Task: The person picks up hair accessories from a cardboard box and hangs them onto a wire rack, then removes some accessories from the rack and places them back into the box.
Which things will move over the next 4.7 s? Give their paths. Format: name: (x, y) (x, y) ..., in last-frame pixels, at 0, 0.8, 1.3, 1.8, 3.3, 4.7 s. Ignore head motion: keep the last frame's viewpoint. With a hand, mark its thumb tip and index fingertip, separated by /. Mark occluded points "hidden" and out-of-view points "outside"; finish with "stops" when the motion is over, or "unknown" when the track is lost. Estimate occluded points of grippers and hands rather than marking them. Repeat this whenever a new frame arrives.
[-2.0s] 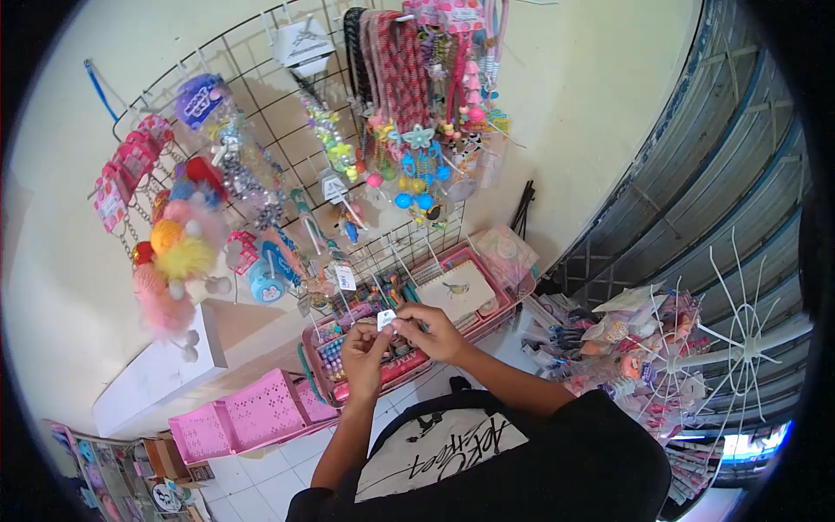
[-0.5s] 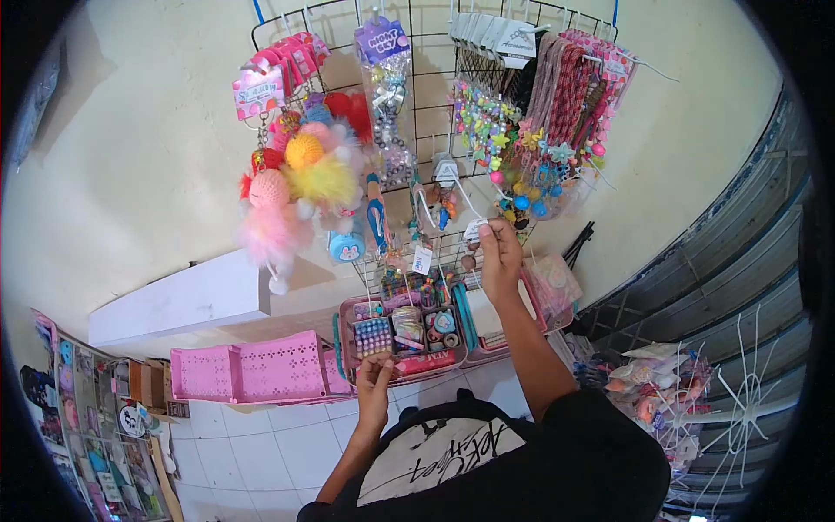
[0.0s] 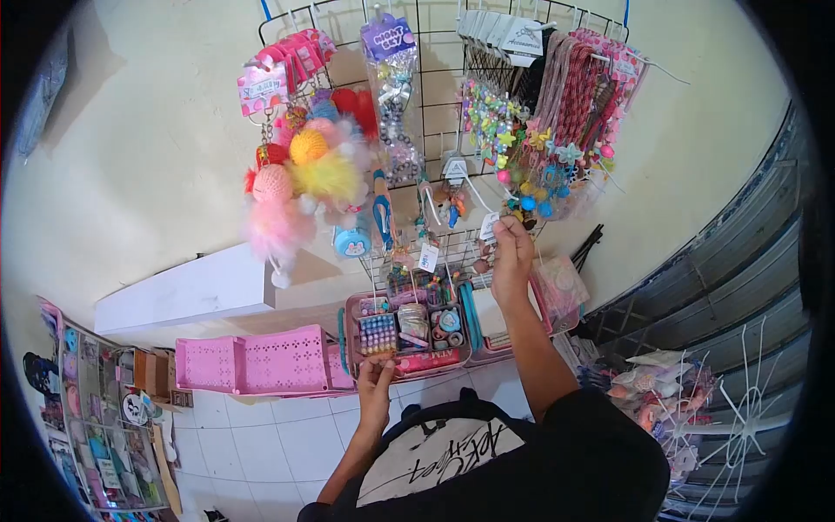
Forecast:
brown charm hair accessory on white card: (488, 231) (489, 236) (489, 230) (462, 191) hidden hidden
bunch of pink braided straps with beads: (571, 102) (571, 102) (571, 102) (571, 102) (550, 94) hidden
left hand: (390, 364)/(390, 358) (394, 366)/(392, 361) (395, 365)/(394, 361) (398, 366)/(397, 361) (525, 210)/(531, 178) unknown
right hand: (498, 223)/(489, 230) (496, 221)/(488, 229) (498, 223)/(491, 230) (468, 191)/(465, 193) (553, 221)/(559, 187) (532, 216)/(551, 173)

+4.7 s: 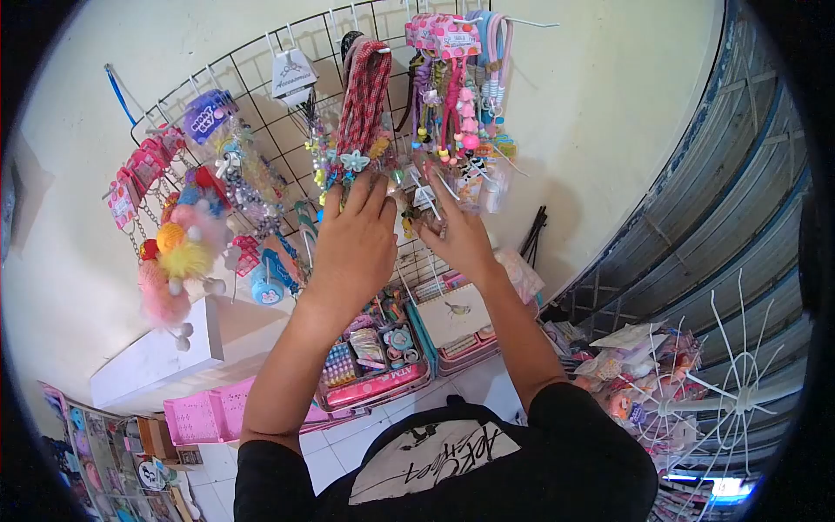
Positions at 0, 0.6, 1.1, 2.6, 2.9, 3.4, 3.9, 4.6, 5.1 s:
right hand: (421, 230)/(431, 179) (415, 234)/(421, 189) (419, 270)/(429, 225) outside outside outside outside outside outside

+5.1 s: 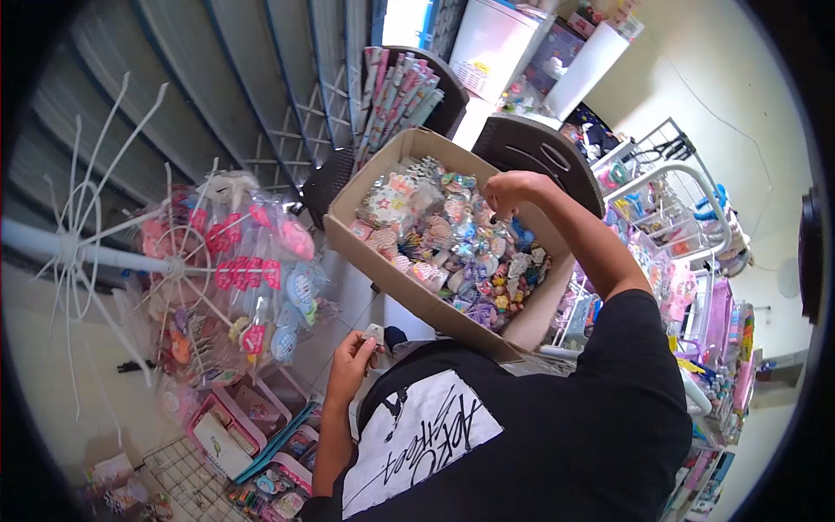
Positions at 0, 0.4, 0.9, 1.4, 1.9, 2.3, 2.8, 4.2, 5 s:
small charm hair accessory on white card: (373, 335) (346, 398) (273, 476) (297, 515) (283, 512) (272, 511) outside outside outside
black charm hair accessory on white card: (496, 215) (336, 400) (243, 490) (157, 521) outside outside outside hidden hidden
left hand: (371, 338)/(375, 343) (338, 416)/(341, 411) (266, 511)/(268, 503) outside outside outside outside (398, 479)/(403, 473) (418, 460)/(422, 456)
right hand: (505, 220)/(502, 214) (344, 396)/(335, 393) (249, 493)/(250, 492) outside/(147, 519) outside outside outside outside (308, 500)/(299, 503)

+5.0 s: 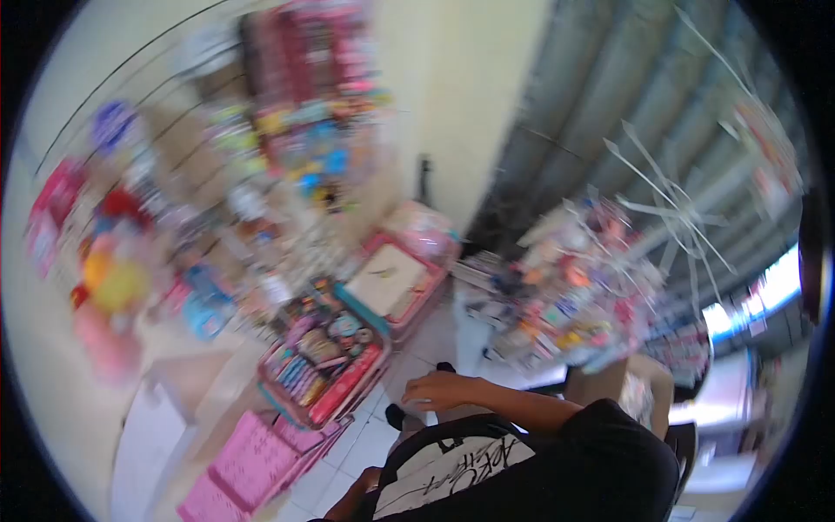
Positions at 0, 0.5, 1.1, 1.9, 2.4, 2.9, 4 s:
yellow charm hair accessory on white card: hidden hidden hidden (614, 428) (619, 432) (618, 430) (478, 358)
small charm hair accessory on white card: hidden hidden hidden hidden (610, 491) (650, 493) (527, 361)
left hand: (391, 472)/(392, 475) (515, 413)/(511, 408) (620, 437)/(626, 434) (625, 437)/(622, 434) (631, 439)/(630, 435) (629, 437)/(627, 432) (508, 362)/(507, 361)
right hand: (414, 399)/(402, 388) (594, 397)/(597, 386) (609, 483)/(608, 486) (615, 471)/(617, 474) (607, 488)/(609, 492) (651, 498)/(647, 498) (530, 366)/(524, 350)

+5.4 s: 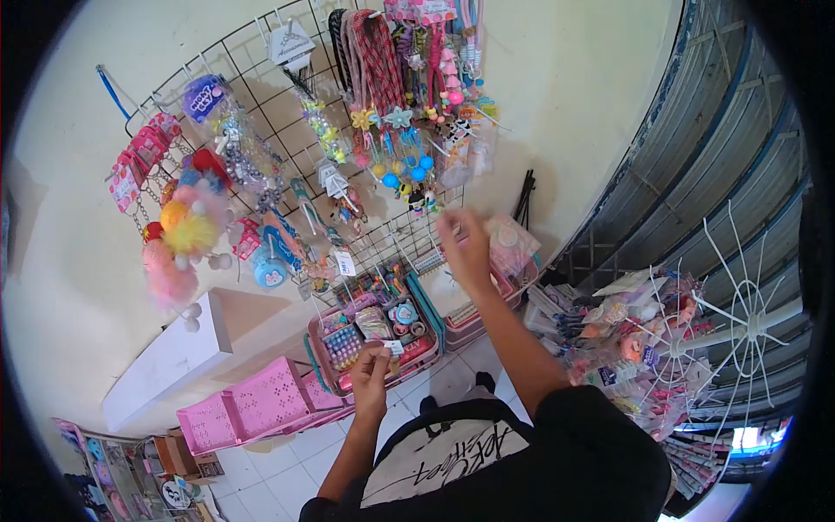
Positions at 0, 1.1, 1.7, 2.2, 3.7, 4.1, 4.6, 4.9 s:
yellow charm hair accessory on white card: (393, 350) (352, 202) (338, 189) stops
left hand: (384, 351)/(390, 352) (392, 469)/(389, 464) (419, 430)/(419, 431) (549, 467)/(550, 462) (612, 521)/(612, 519) (611, 513)/(611, 510) (607, 515)/(605, 512) (605, 516)/(605, 513)
right hand: (438, 226)/(443, 216) (356, 204)/(356, 211) (425, 390)/(424, 382) (589, 474)/(593, 462) outside outside stops

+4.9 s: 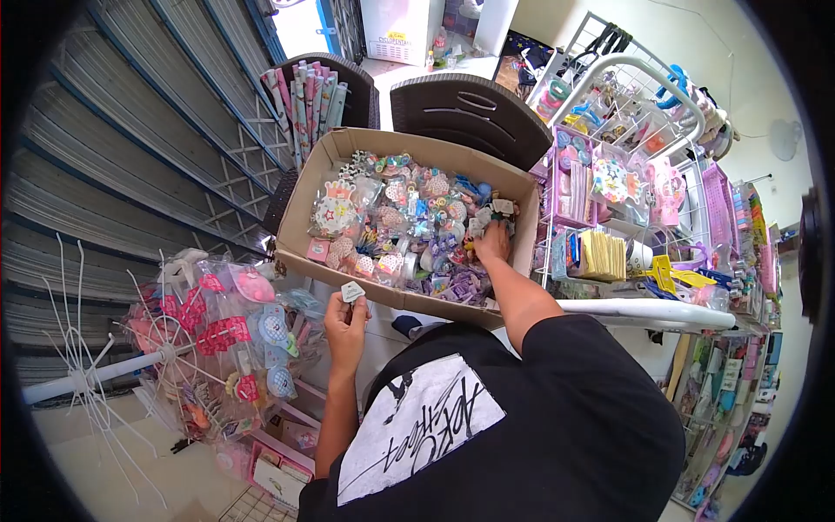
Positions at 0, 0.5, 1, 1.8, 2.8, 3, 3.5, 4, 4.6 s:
pink charm hair accessory on white card: (352, 292) (347, 293) (298, 361) outside outside outside outside outside outside
peach charm hair accessory on white card: (485, 222) (483, 167) (286, 350) outside stops
left hand: (363, 298)/(360, 299) (358, 299)/(357, 300) (293, 377)/(292, 367) outside outside outside outside/(352, 512) (445, 459)/(450, 451) (445, 447)/(450, 440)
right hand: (480, 234)/(489, 229) (490, 162)/(487, 166) (293, 351)/(275, 341) outside outside outside outside outside (354, 511)/(350, 507)

